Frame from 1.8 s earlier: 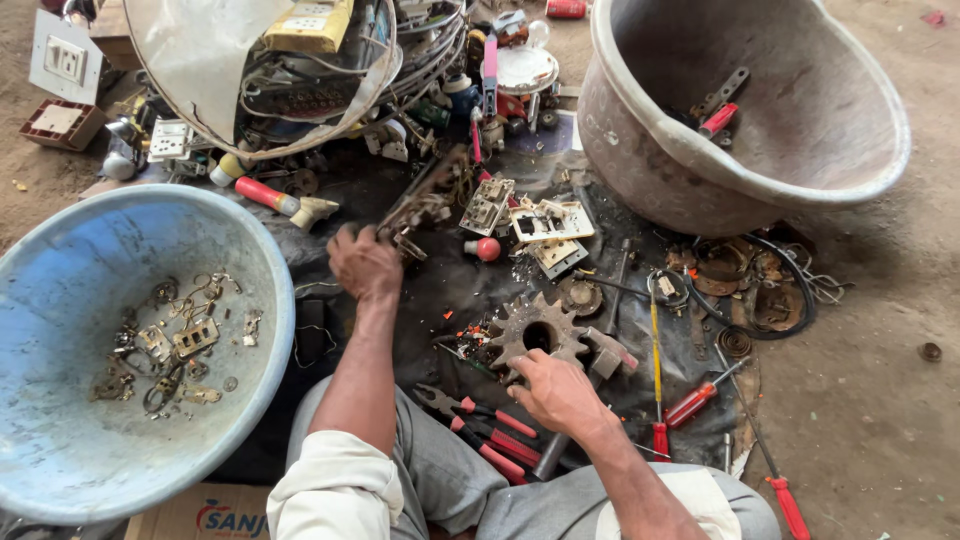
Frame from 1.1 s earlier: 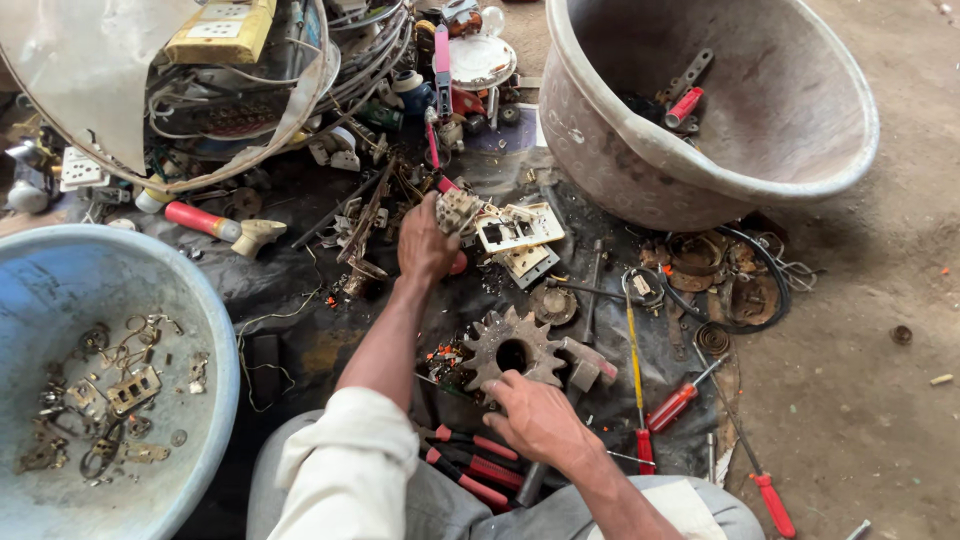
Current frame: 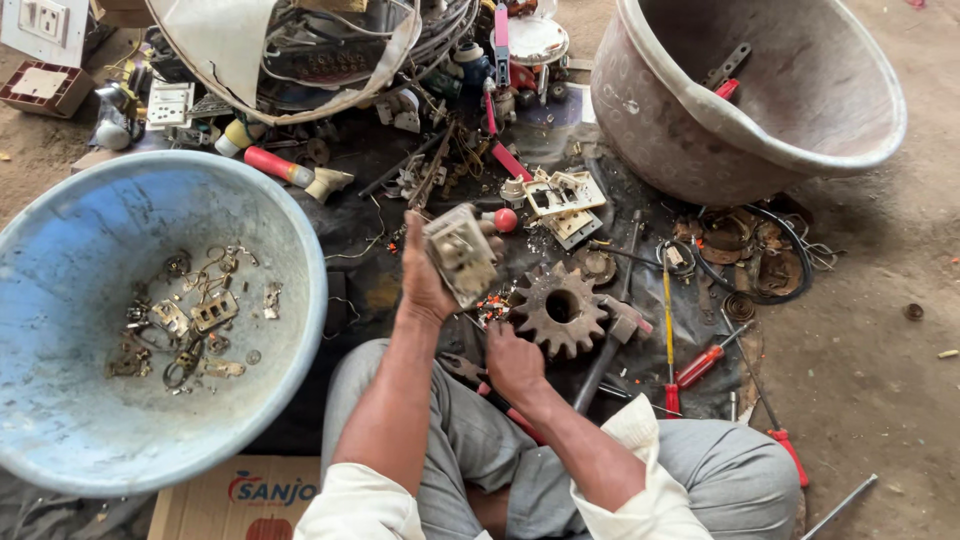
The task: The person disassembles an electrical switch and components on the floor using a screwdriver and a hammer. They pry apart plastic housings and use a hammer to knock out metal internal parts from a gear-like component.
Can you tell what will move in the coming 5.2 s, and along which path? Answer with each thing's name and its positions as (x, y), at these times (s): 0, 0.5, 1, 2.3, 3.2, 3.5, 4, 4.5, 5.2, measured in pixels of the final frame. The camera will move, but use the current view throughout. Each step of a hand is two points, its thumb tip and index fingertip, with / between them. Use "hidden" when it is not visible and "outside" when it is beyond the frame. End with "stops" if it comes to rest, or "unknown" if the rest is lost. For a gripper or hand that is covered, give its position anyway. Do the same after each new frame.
white switch and socket faceplate: (461, 255) (501, 285) (510, 277) (520, 274) (514, 271) stops
green-handled screwdriver: hidden (556, 321) (548, 311) (538, 312) (540, 313) (538, 318) (543, 314) (542, 307) (543, 306)
left hand: (407, 213)/(472, 209) (477, 235)/(517, 224) (493, 246)/(528, 230) (530, 279)/(541, 250) (524, 267)/(533, 242) (526, 273)/(535, 243) (524, 270)/(531, 241) (517, 263)/(521, 236) (519, 260)/(525, 233)
right hand: (485, 353)/(491, 321) (567, 334)/(560, 327) (544, 310)/(541, 298) (535, 326)/(532, 314) (534, 312)/(540, 305) (536, 324)/(534, 336) (546, 308)/(548, 320) (539, 311)/(550, 298) (542, 304)/(550, 309)

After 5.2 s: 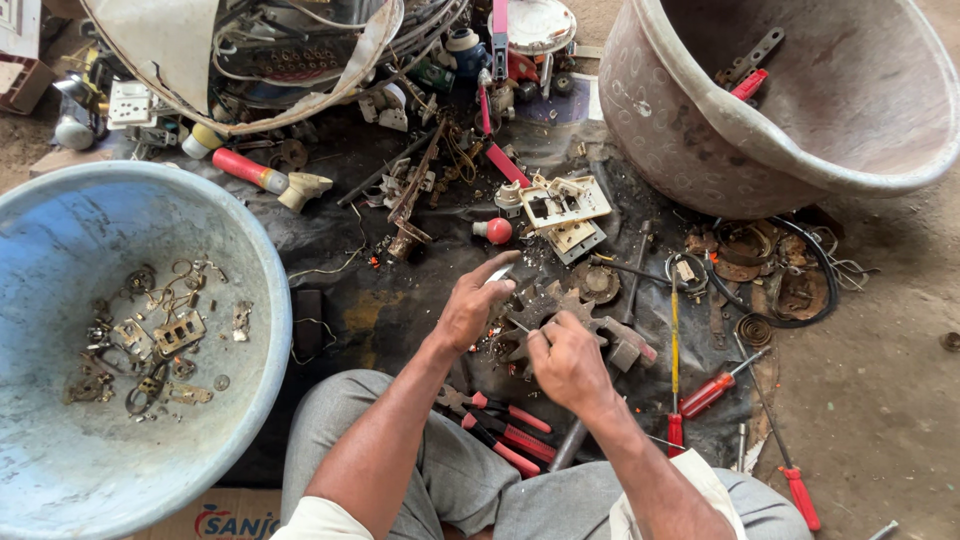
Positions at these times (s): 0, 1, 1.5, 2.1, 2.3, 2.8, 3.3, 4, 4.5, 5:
green-handled screwdriver: (531, 334) (535, 336) (536, 333) (536, 330) (536, 328) (545, 319) (529, 323) stops
right hand: (530, 333)/(538, 337) (524, 340)/(541, 329) (527, 336)/(541, 315) (535, 334)/(542, 320) (536, 341)/(546, 314) (540, 327)/(554, 316) (536, 324)/(529, 323) (534, 324)/(531, 318) (538, 326)/(526, 329) (536, 337)/(536, 321)

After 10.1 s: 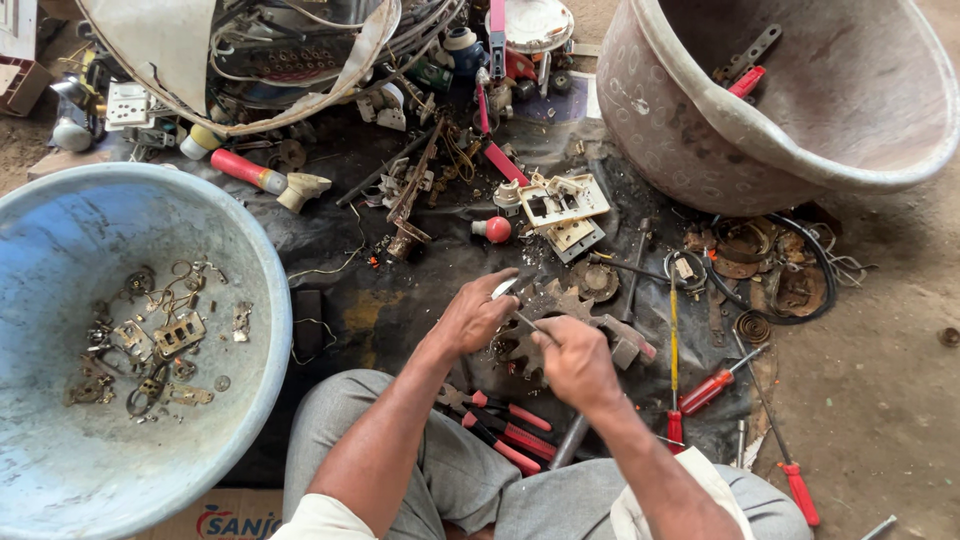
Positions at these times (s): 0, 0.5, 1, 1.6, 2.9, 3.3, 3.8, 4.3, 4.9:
left hand: (514, 300)/(514, 268) (514, 294)/(508, 262) (514, 301)/(519, 261) (514, 296)/(523, 271) (521, 298)/(525, 279) (518, 287)/(522, 277) (532, 284)/(537, 274) (506, 272)/(525, 261) (514, 290)/(527, 269)
right hand: (538, 333)/(537, 325) (539, 331)/(546, 309) (537, 332)/(540, 334) (543, 329)/(540, 329) (547, 330)/(549, 330) (551, 319)/(560, 315) (511, 328)/(531, 299) (551, 334)/(548, 308) (540, 340)/(533, 321)

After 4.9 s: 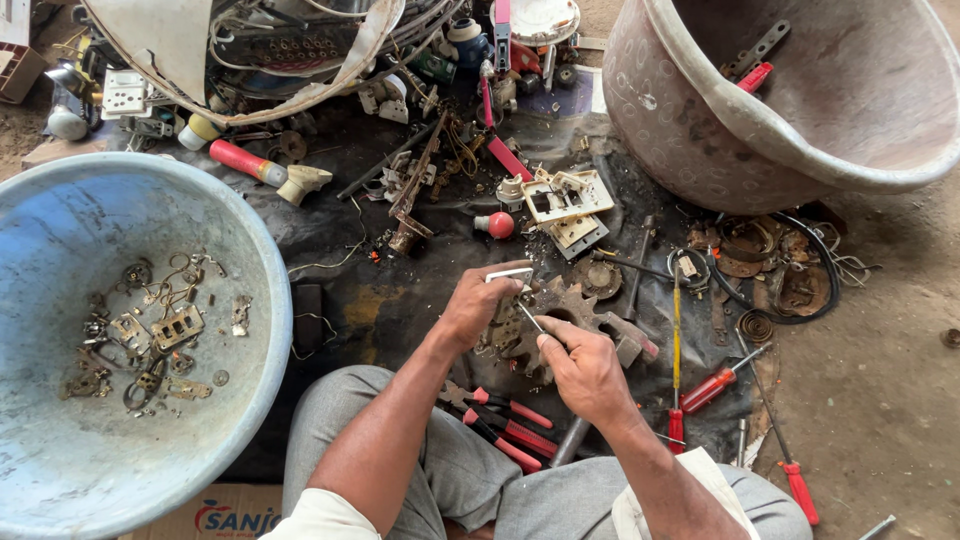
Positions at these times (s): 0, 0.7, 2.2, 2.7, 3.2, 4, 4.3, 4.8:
left hand: (516, 287)/(530, 265) (519, 285)/(524, 258) (516, 286)/(519, 257) (493, 269)/(508, 249) (496, 268)/(511, 248) (506, 275)/(515, 252) stops
right hand: (542, 337)/(536, 318) (548, 330)/(556, 320) (543, 334)/(555, 307) (533, 333)/(536, 324) (529, 334)/(533, 325) (535, 333)/(536, 321) (547, 328)/(549, 311) (537, 326)/(541, 309)

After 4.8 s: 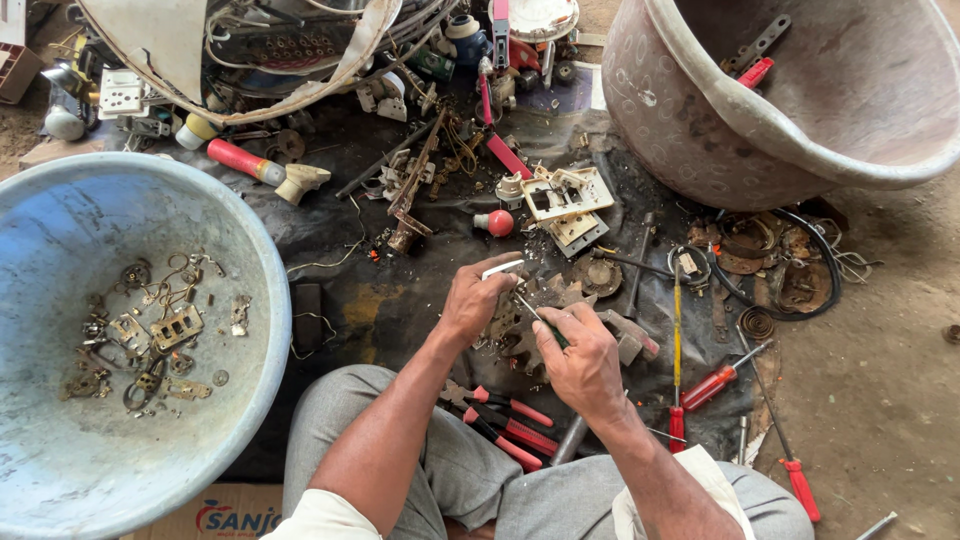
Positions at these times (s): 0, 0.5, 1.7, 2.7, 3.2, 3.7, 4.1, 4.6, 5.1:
white switch and socket faceplate: (502, 283) (506, 282) (499, 298) (444, 301) stops
green-handled screwdriver: (546, 324) (546, 323) (544, 311) (539, 319) (561, 316) (541, 320) (575, 316) (552, 314) (568, 319)
small beige socket block: hidden hidden (521, 309) (515, 296) (504, 298) (521, 307) (511, 304) (526, 304) (498, 283)
left hand: (509, 278)/(519, 256) (514, 284)/(519, 258) (510, 258)/(510, 258) (502, 261)/(528, 288) (479, 248)/(523, 278) (516, 267)/(537, 306) (490, 253)/(530, 291) (519, 274)/(534, 303) (458, 242)/(517, 251)
right hand: (537, 324)/(541, 308) (540, 327)/(543, 312) (515, 327)/(535, 296) (523, 316)/(529, 300) (560, 303)/(557, 300) (533, 314)/(536, 300) (568, 302)/(560, 299) (530, 312)/(527, 312) (561, 301)/(554, 300)

